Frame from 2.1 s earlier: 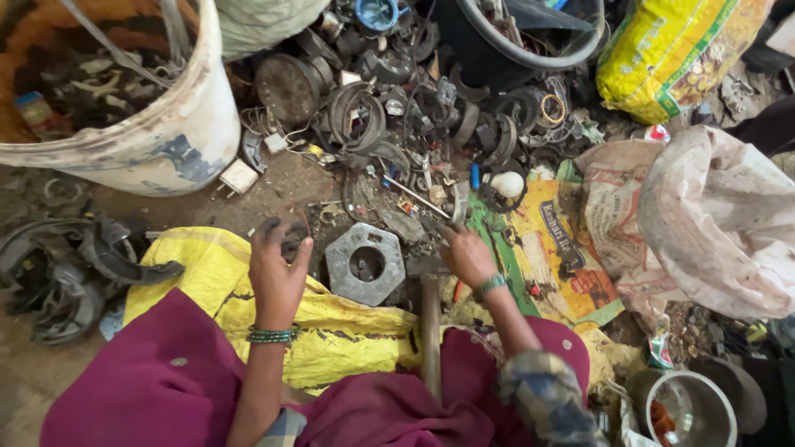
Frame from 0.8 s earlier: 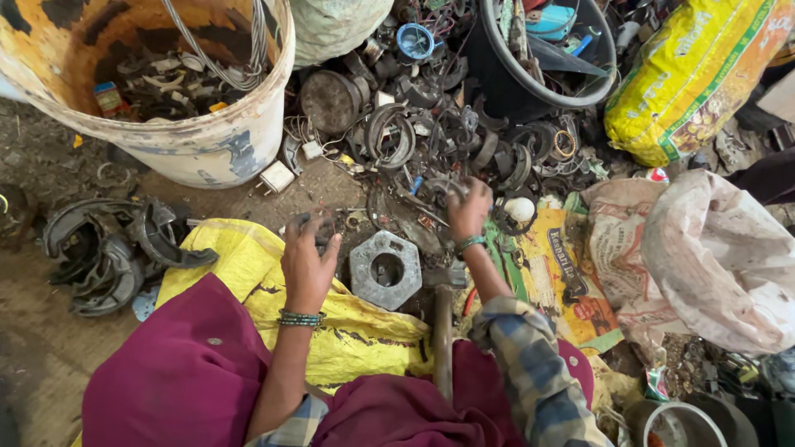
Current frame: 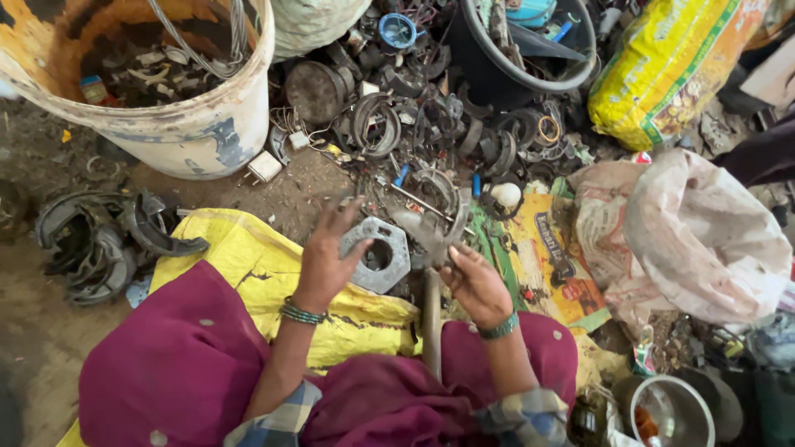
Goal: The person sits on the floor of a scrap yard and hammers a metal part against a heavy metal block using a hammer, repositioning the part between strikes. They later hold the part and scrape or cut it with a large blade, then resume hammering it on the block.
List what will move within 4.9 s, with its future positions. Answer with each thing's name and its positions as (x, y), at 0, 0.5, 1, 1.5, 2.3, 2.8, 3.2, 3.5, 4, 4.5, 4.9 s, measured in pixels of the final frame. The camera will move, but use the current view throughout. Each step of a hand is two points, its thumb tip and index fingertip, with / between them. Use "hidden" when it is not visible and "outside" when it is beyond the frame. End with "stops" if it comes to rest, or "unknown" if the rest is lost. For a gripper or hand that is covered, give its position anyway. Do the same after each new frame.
hammer with wooden handle: (431, 310) (431, 310) (431, 310) (431, 310) (431, 310) (432, 309) (446, 305) (490, 268) (502, 265) stops
rusty curved brake shoe: (422, 233) (484, 330) (511, 369) (537, 312) hidden hidden hidden hidden hidden hidden hidden
left hand: (369, 242)/(360, 200) (459, 327)/(458, 308) (487, 362)/(486, 351) (406, 328)/(411, 304) (356, 248)/(354, 238) (351, 238)/(346, 229) (349, 246)/(343, 237) (351, 251)/(347, 241) (353, 256)/(350, 243) (356, 261)/(354, 249) (354, 255)/(349, 243)
right hand: (456, 251)/(450, 244) (538, 332)/(511, 317) (566, 364)/(533, 348) (577, 329)/(568, 315) (483, 257)/(480, 248) (420, 292)/(435, 299) (433, 289)/(432, 284) (485, 244)/(480, 247) (514, 228)/(509, 238) (462, 228)/(479, 207) (433, 188)/(448, 161)

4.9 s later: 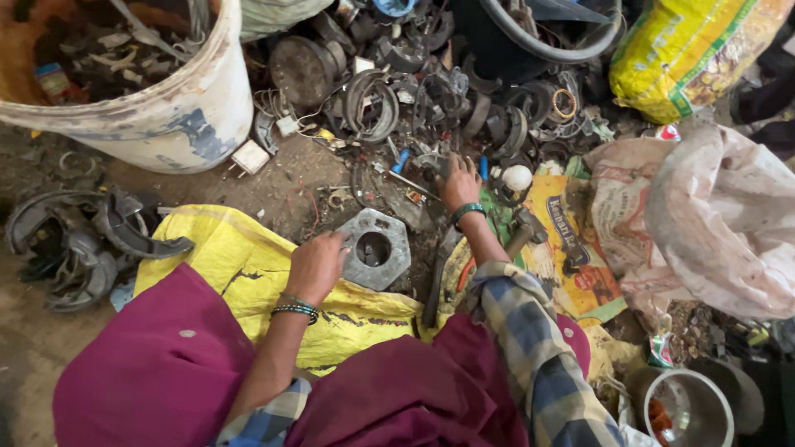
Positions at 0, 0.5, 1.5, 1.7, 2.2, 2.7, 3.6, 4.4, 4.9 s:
grey curved brake shoe: (432, 161) (420, 186) (389, 246) stops
left hand: (348, 252)/(344, 239) (364, 249)/(353, 221) (382, 274)/(379, 265) (379, 275)/(377, 260) (365, 267)/(363, 247) (415, 315)/(413, 294) (567, 415)/(550, 379) outside/(645, 404) (654, 434)/(654, 421)
right hand: (434, 175)/(451, 145) (433, 200)/(437, 179) (435, 271)/(441, 256) (430, 276)/(434, 261) (406, 301)/(413, 287) (411, 302)/(412, 296) (433, 278)/(434, 271) (480, 247)/(479, 240) (492, 241)/(490, 234)

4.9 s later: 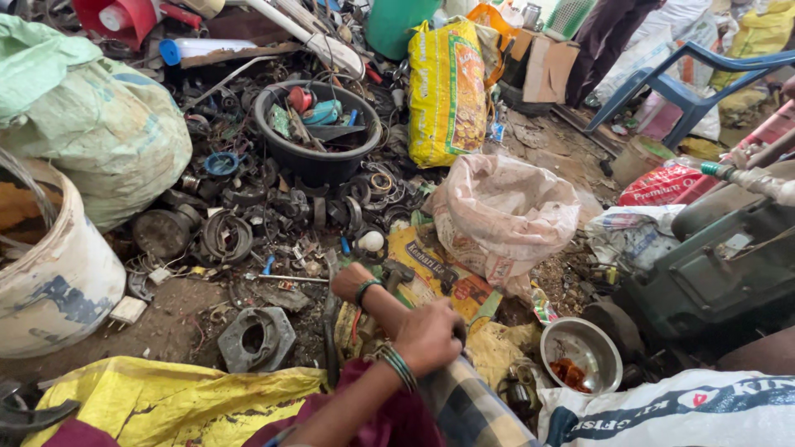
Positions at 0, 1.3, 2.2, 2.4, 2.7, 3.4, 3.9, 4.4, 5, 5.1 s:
left hand: (456, 342)/(459, 337) (441, 310)/(434, 290) (451, 350)/(442, 331) (448, 340)/(440, 332) (450, 369)/(450, 345) (445, 369)/(444, 347) (446, 351)/(436, 327) (442, 360)/(446, 339) (462, 359)/(446, 347) (463, 362)/(456, 352)
right hand: (338, 283)/(337, 280) (403, 154)/(398, 153) (421, 171)/(417, 168) (425, 179)/(420, 177) (428, 188)/(424, 185) (421, 207)/(418, 205) (370, 243)/(374, 247) (341, 258)/(349, 256) (326, 293)/(335, 292) (324, 298)/(333, 297)

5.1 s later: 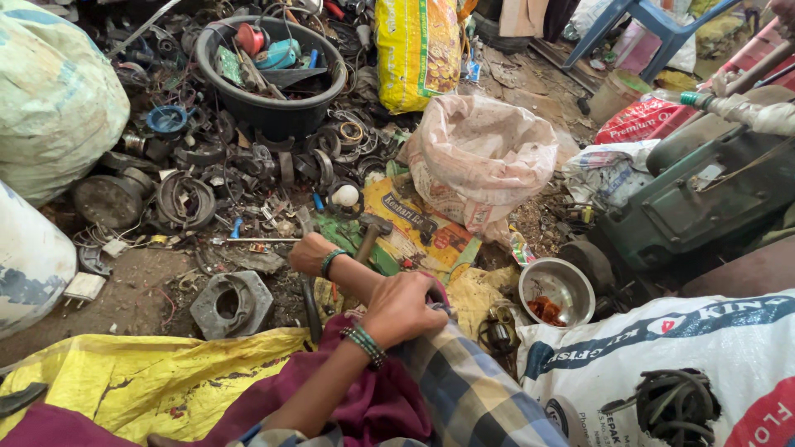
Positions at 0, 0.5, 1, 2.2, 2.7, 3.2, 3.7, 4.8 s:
hammer with wooden handle: (365, 247) (365, 247) (365, 247) (353, 247) (347, 248) (307, 266) (306, 248) (281, 288)
left hand: (443, 313)/(436, 303) (452, 359)/(465, 334) (175, 256)/(176, 253) (259, 320)/(236, 304) (257, 321)/(245, 302) (256, 322)/(244, 307) (255, 326)/(246, 309) (255, 328)/(247, 314)
right hand: (297, 259)/(307, 257) (312, 242)/(318, 240) (311, 262)/(309, 253) (353, 232)/(351, 243) (344, 226)/(346, 231) (302, 307)/(316, 286) (298, 295)/(313, 281) (291, 320)/(300, 299)

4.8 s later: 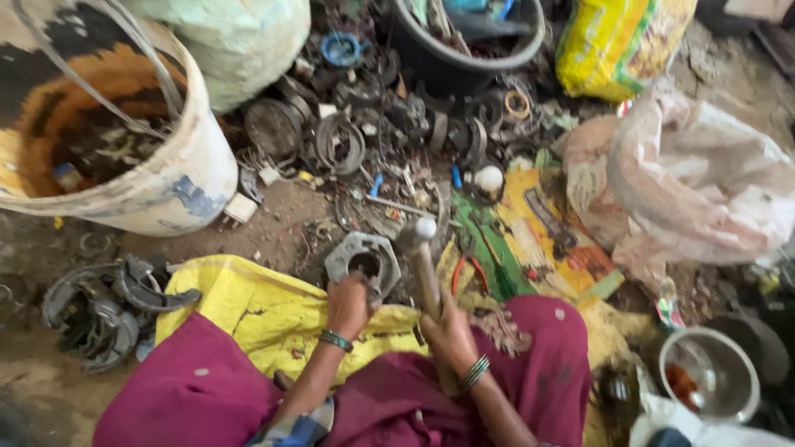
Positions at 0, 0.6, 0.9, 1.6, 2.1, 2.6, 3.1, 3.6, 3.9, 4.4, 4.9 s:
hammer with wooden handle: (426, 283) (424, 281) (512, 248) (531, 258) (456, 297) (427, 302) (584, 273) (455, 308) (526, 275) (466, 301) (427, 315)
left hand: (379, 302)/(374, 285) (380, 303)/(375, 282) (382, 303)/(376, 280) (386, 302)/(377, 280) (384, 303)/(377, 278) (385, 301)/(380, 277) (383, 302)/(381, 277) (382, 295)/(377, 272) (383, 299)/(379, 275) (384, 294)/(379, 273) (385, 285)/(379, 275)
right hand: (423, 315)/(435, 294) (423, 317)/(437, 289) (474, 292)/(492, 279) (485, 301)/(501, 287) (452, 332)/(462, 308) (433, 335)/(447, 314) (510, 308)/(518, 300) (454, 339)/(462, 320) (482, 321)/(498, 300) (457, 334)/(466, 320) (427, 338)/(436, 322)

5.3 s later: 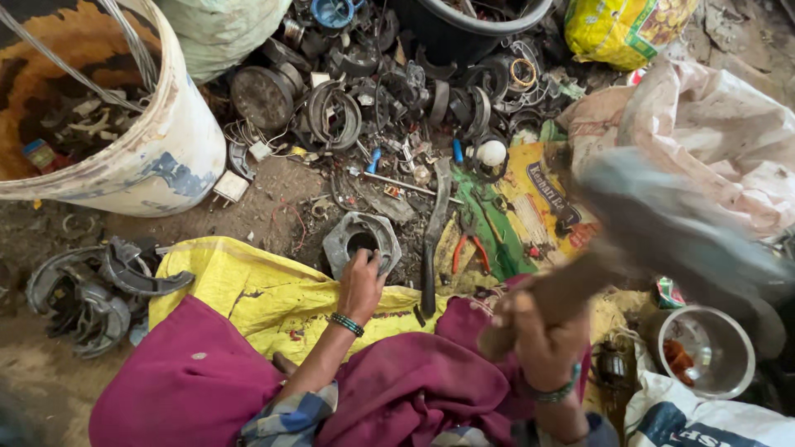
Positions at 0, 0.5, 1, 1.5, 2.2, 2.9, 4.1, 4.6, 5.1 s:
hammer with wooden handle: (596, 267) (451, 298) (435, 286) (457, 281) (457, 286) (458, 289) (458, 294) (510, 274) (467, 279)
grey curved brake shoe: (378, 241) (364, 236) (380, 241) (378, 240) (360, 247) (376, 280) (379, 245) stops
left hand: (385, 274)/(379, 253) (376, 272)/(367, 253) (384, 274)/(379, 253) (383, 276)/(374, 242) (377, 257)/(373, 237) (371, 249)/(365, 244) (383, 284)/(378, 262) stops
right hand: (520, 298)/(526, 285) (448, 328)/(455, 315) (437, 318)/(445, 293) (449, 301)/(449, 299) (454, 288)/(452, 293) (453, 288)/(450, 293) (450, 293)/(447, 295) (467, 317)/(481, 300) (452, 316)/(461, 299)

